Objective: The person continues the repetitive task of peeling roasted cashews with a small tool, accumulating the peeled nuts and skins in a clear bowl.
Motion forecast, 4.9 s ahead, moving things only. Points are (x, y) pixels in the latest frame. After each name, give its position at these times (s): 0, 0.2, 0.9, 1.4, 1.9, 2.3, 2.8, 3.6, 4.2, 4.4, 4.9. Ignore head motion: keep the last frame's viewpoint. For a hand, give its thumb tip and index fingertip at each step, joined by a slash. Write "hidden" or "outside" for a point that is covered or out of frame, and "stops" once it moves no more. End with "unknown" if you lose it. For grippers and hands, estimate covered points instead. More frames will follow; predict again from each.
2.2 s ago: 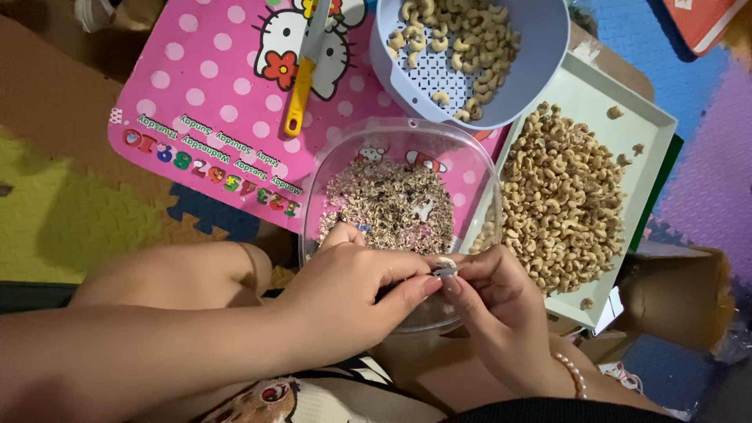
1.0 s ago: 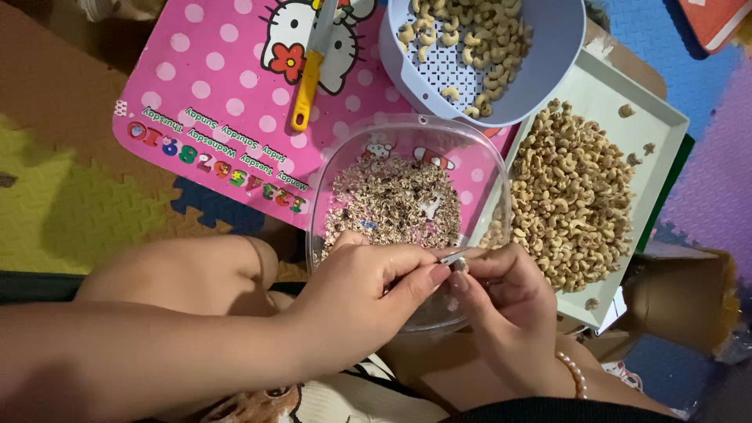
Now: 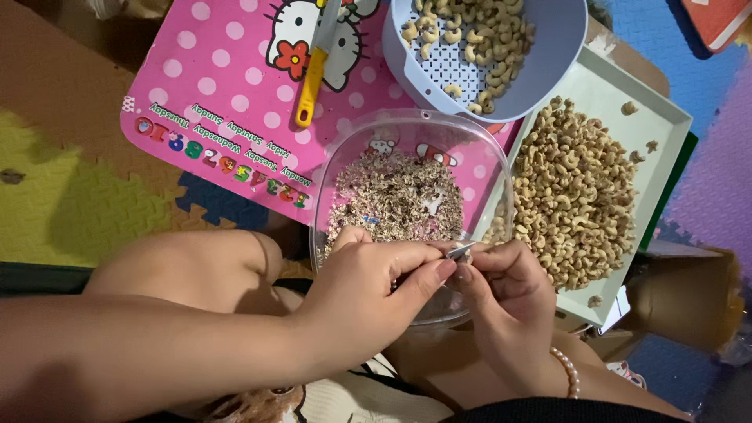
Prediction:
small black-handled peeling knife: (442, 257) (447, 262) (450, 265) (450, 264) (413, 229) (407, 226) (403, 233) (397, 263) (413, 261) stops
cashew nut: (465, 256) (465, 249) (470, 252) (471, 252) (457, 274) (457, 278) (460, 281) (433, 250) (439, 255) stops
left hand: (447, 263)/(444, 290) (454, 269)/(429, 305) (456, 271)/(469, 267) (456, 271)/(469, 273) (454, 248)/(438, 266) (457, 265)/(454, 261) (454, 274)/(440, 267) (384, 281)/(392, 252) (394, 271)/(407, 255) (393, 270)/(408, 255) (398, 266)/(409, 254)
right hand: (466, 271)/(475, 270) (469, 270)/(479, 271) (472, 269)/(484, 279) (471, 266)/(481, 277) (474, 271)/(465, 267) (472, 276)/(458, 257) (460, 283)/(458, 270) (438, 256)/(443, 252) (446, 258)/(452, 268) stops

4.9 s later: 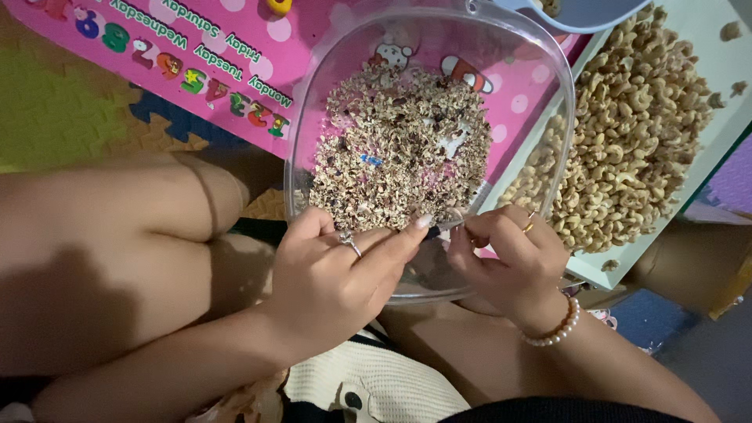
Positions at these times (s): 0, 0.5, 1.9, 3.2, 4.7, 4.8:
small black-handled peeling knife: (431, 233) (433, 235) (431, 232) (426, 228) (403, 238) (406, 245)
cashew nut: (457, 219) (460, 218) (459, 217) (457, 222) (428, 246) (428, 248)
left hand: (405, 238)/(422, 222) (410, 245)/(424, 225) (410, 240)/(423, 225) (400, 236)/(418, 217) (424, 257)/(408, 257) (425, 260)/(405, 264)
right hand: (467, 220)/(472, 237) (466, 223)/(472, 234) (463, 221)/(475, 228) (462, 227)/(470, 230) (424, 266)/(434, 253) (425, 269)/(433, 257)

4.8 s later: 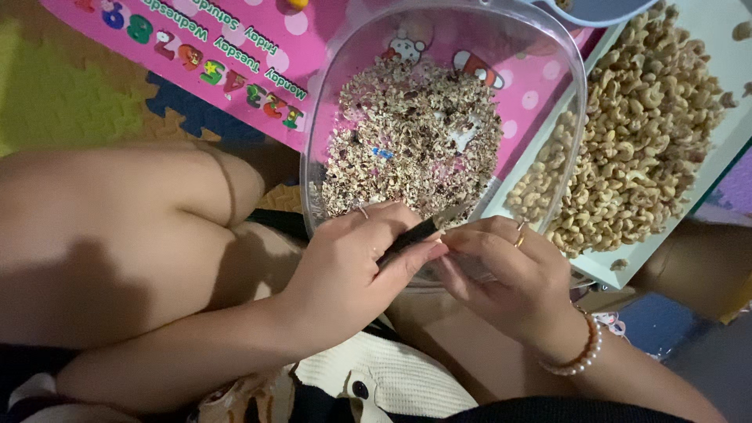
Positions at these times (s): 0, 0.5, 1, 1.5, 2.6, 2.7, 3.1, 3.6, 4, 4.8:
small black-handled peeling knife: (418, 231) (449, 221) (447, 225) (448, 223) (439, 216) (444, 225) (437, 215) (438, 213) (445, 223) (443, 227)
cashew nut: (439, 236) (480, 210) (472, 208) (471, 211) (470, 216) (470, 211) (467, 215) (469, 213) stops
left hand: (437, 246)/(417, 250) (425, 237)/(437, 211) (429, 234)/(439, 212) (428, 230)/(438, 212) (423, 224)/(429, 204) (427, 231)/(434, 209) (419, 222)/(426, 204) (420, 220)/(427, 205) (426, 230)/(435, 212) (424, 232)/(433, 215)
right hand: (436, 258)/(444, 245) (483, 210)/(494, 226) (479, 211)/(488, 226) (476, 212)/(487, 226) (474, 216)/(484, 226) (476, 212)/(485, 224) (475, 213)/(485, 222) (475, 216)/(482, 221) stops

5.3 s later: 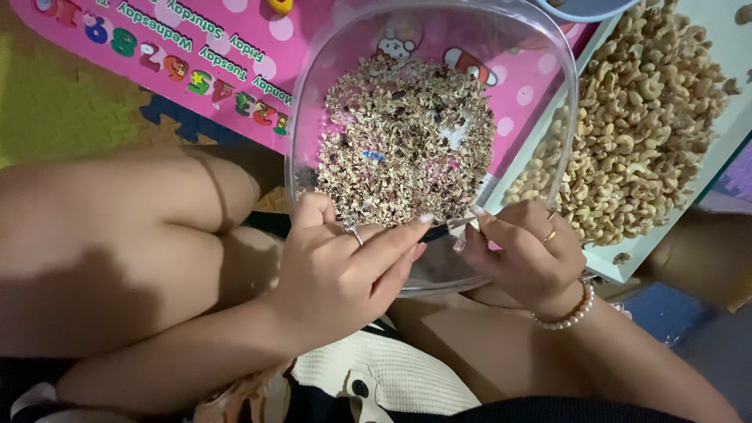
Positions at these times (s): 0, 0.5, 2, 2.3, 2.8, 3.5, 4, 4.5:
small black-handled peeling knife: (436, 233) (434, 230) (391, 233) (374, 250) (407, 263) (386, 293) (430, 298) (458, 302)
cashew nut: (472, 220) (472, 218) (430, 262) (427, 275) (458, 241) (440, 257) (484, 253) (502, 258)
left hand: (416, 239)/(425, 222) (418, 238)/(424, 220) (422, 264)/(418, 264) (412, 279)/(412, 271) (396, 283)/(417, 234) (394, 305)/(401, 285) (439, 308)/(445, 292) (466, 313)/(468, 296)
right hand: (473, 221)/(481, 220) (474, 223)/(484, 223) (435, 277)/(438, 252) (438, 290)/(432, 262) (472, 259)/(473, 250) (453, 278)/(455, 245) (496, 269)/(504, 253) (519, 274)/(524, 259)

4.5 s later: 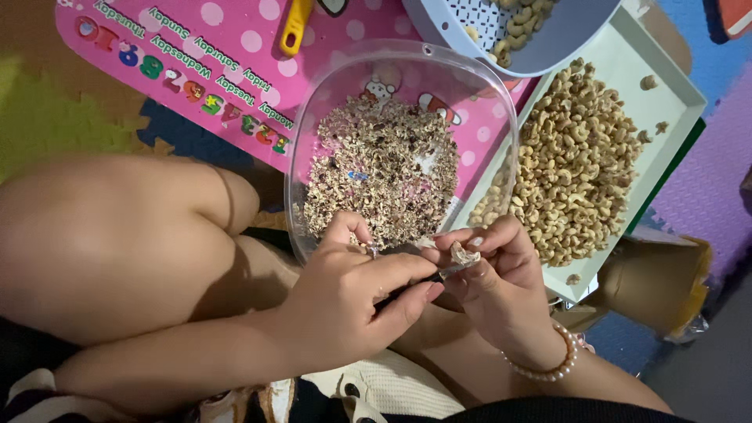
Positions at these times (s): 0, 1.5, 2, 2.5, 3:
small black-handled peeling knife: (428, 280) (419, 266) (417, 259) (419, 267) (416, 261)
cashew nut: (464, 254) (456, 244) (461, 242) (456, 244) (455, 242)
left hand: (434, 287)/(435, 277) (427, 273)/(430, 264) (423, 266)/(427, 264) (425, 275)/(428, 268) (420, 269)/(422, 269)
right hand: (477, 265)/(481, 255) (468, 254)/(470, 243) (471, 252)/(466, 237) (470, 254)/(465, 241) (465, 251)/(462, 237)

